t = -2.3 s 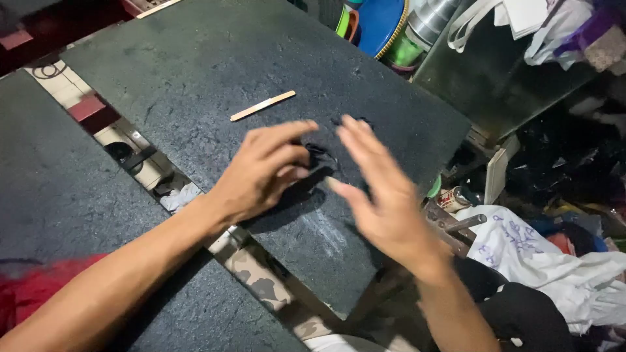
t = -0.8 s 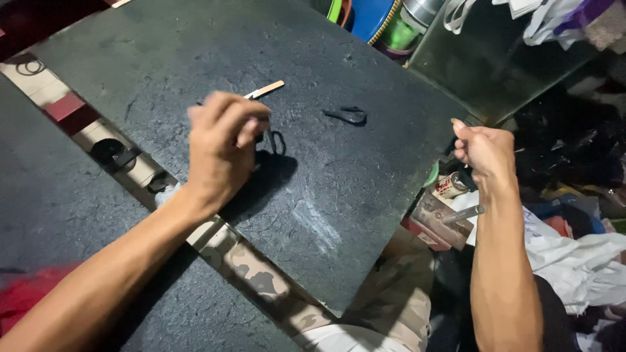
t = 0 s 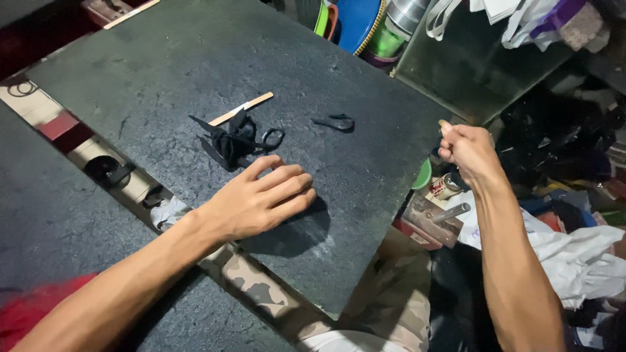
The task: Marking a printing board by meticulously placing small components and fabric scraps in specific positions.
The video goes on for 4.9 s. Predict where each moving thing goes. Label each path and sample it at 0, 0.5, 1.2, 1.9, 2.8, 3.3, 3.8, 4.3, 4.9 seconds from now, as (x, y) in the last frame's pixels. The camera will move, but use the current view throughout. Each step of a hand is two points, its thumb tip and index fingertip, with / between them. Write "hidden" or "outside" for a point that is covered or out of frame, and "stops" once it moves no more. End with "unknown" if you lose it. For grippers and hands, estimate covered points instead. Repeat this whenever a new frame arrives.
small black sticky lump: hidden hidden hidden hidden (332, 211) (338, 231) (327, 231) (321, 208) (312, 202)
left hand: (305, 198)/(309, 197) (303, 197)/(306, 196) (301, 190)/(305, 192) (298, 192)/(308, 190) (329, 213)/(334, 197) (336, 224)/(347, 217) (334, 224)/(338, 211) (316, 204)/(328, 199) (308, 194)/(325, 197)
right hand: (446, 124)/(440, 136) (442, 124)/(447, 138) (439, 127)/(441, 141) (513, 82)/(523, 85) (340, 225)/(356, 175) (337, 232)/(369, 177) (332, 228)/(379, 173) (525, 129)/(508, 139) (431, 130)/(437, 139)

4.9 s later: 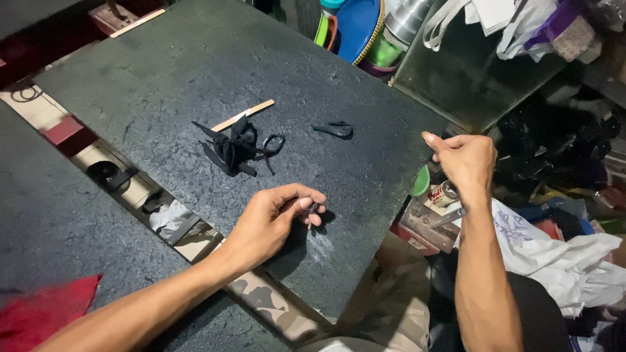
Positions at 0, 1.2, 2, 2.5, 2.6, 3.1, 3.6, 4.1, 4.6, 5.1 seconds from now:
right hand: (430, 137)/(436, 147) (468, 124)/(450, 140) (434, 140)/(433, 150) (478, 120)/(458, 142) (438, 135)/(437, 154) (434, 146)/(431, 158) (443, 145)/(435, 157) (432, 140)/(438, 155) (441, 136)/(438, 152) (454, 119)/(439, 149)

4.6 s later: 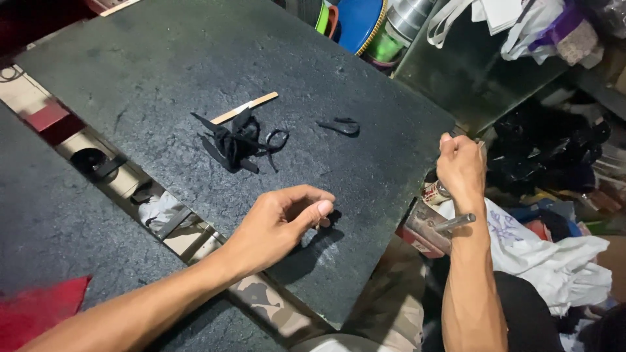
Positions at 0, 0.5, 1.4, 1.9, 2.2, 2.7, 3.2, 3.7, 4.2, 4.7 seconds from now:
small black sticky lump: hidden hidden hidden hidden (325, 212) (339, 238) (341, 247) (333, 209) (329, 204) (354, 202)
left hand: (329, 205)/(336, 205) (328, 206)/(335, 207) (326, 204)/(334, 205) (328, 212)/(335, 207) (327, 223)/(336, 203) (340, 242)/(346, 232) (347, 253)/(352, 233) (327, 207)/(335, 191) (325, 207)/(336, 175) (322, 204)/(340, 177)
right hand: (447, 137)/(442, 154) (463, 121)/(445, 151) (459, 135)/(447, 155) (494, 131)/(480, 143) (442, 196)/(452, 162) (359, 260)/(379, 152) (342, 264)/(380, 146) (333, 219)/(386, 154) (326, 207)/(326, 188) (350, 201)/(345, 198)

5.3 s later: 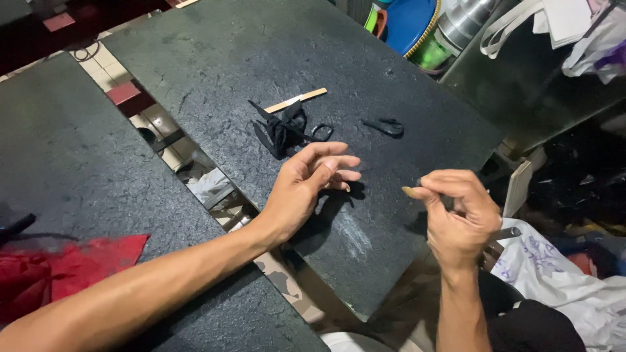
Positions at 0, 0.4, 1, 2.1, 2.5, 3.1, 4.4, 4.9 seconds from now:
small black sticky lump: (421, 183) (406, 186) (383, 190) (355, 187) (352, 181) stops
left hand: (333, 160)/(344, 145) (332, 157)/(340, 142) (373, 196)/(382, 182) (356, 187)/(366, 191) (348, 183)/(368, 172) (354, 183)/(366, 169) (357, 185)/(366, 171) (358, 185)/(371, 173)
right hand: (416, 177)/(423, 180) (436, 172)/(423, 176) (385, 189)/(390, 184) (565, 162)/(546, 187) (507, 128)/(503, 155) (493, 133)/(491, 152) (498, 126)/(498, 126) (491, 125)/(496, 127)

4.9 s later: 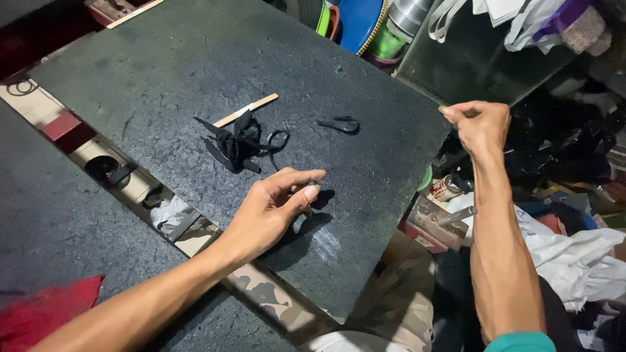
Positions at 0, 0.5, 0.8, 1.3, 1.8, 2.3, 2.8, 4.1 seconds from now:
right hand: (442, 109)/(447, 110) (440, 121)/(448, 116) (439, 117)/(450, 112) (440, 120)/(452, 114) (451, 113)/(452, 112) (454, 107)/(458, 114) (450, 103)/(457, 118) (460, 111)/(460, 115)

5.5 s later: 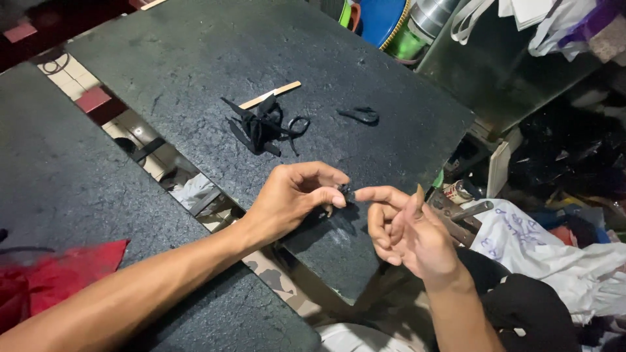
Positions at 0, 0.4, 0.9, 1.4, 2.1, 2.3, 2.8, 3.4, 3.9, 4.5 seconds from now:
left hand: (348, 198)/(348, 180) (350, 202)/(350, 180) (346, 197)/(345, 183) (340, 186)/(345, 182) (348, 197)/(345, 184) (339, 186)/(341, 192) (330, 181)/(335, 194) (330, 173)/(345, 184) (329, 180)/(343, 178) (338, 178)/(340, 196)
right hand: (417, 191)/(358, 194) (400, 199)/(352, 192) (379, 228)/(351, 189) (433, 195)/(349, 190) (418, 221)/(347, 191) (415, 229)/(341, 192) (391, 244)/(341, 194) (418, 240)/(363, 193) (493, 235)/(464, 181) (482, 131)/(474, 124)

